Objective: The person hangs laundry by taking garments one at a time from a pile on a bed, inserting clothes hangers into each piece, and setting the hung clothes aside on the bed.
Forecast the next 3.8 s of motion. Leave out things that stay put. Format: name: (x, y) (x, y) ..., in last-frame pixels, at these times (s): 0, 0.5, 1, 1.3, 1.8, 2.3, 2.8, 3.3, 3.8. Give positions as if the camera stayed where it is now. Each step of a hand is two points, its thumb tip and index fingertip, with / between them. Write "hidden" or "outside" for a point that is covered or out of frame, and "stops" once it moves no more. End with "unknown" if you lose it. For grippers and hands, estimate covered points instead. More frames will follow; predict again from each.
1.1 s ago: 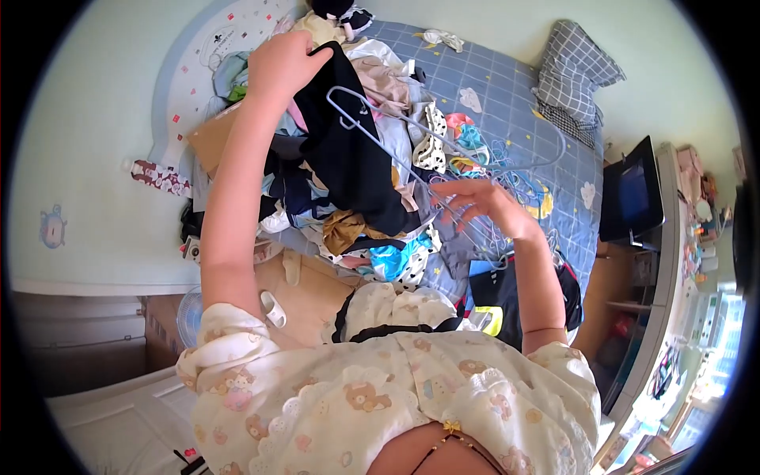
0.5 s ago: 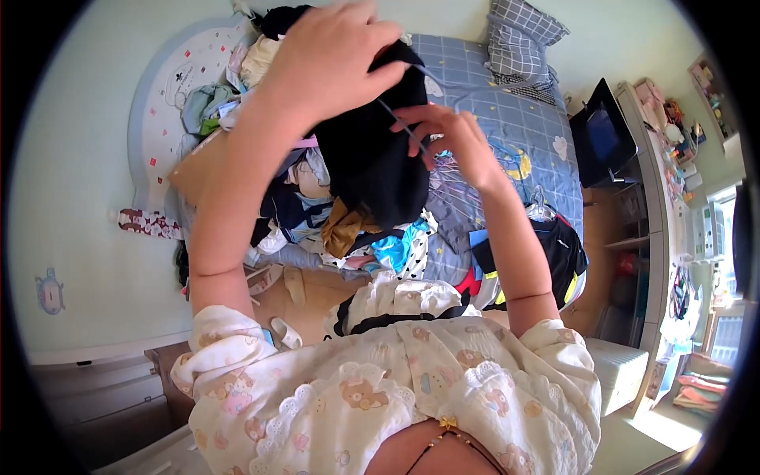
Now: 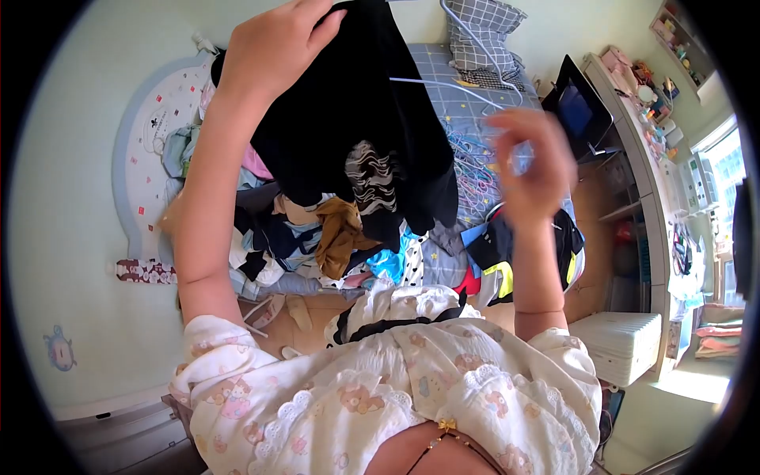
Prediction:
black T-shirt with white print: (350, 131) (323, 155) (318, 164) (297, 171) (302, 203) (353, 236) (523, 256) (622, 291) (612, 342)
light blue clothes hanger: (449, 59) (321, 58) (252, 69) (257, 82) (277, 105) (318, 138) (543, 167) (644, 241) (634, 318)
left hand: (340, 17)/(321, 16) (215, 86)/(201, 93) (192, 119)/(188, 128) (200, 124)/(190, 137) (194, 174)/(181, 168) (224, 194)/(218, 189) (435, 216)/(426, 190) (585, 263)/(584, 252) (570, 341)/(579, 333)
right hand: (482, 136)/(494, 120) (464, 123)/(467, 115) (419, 43)/outside (386, 76)/(393, 61) (401, 87)/(400, 78) (441, 144)/(438, 124) (600, 179)/(605, 173) (665, 251)/(669, 247) (655, 315)/(659, 315)

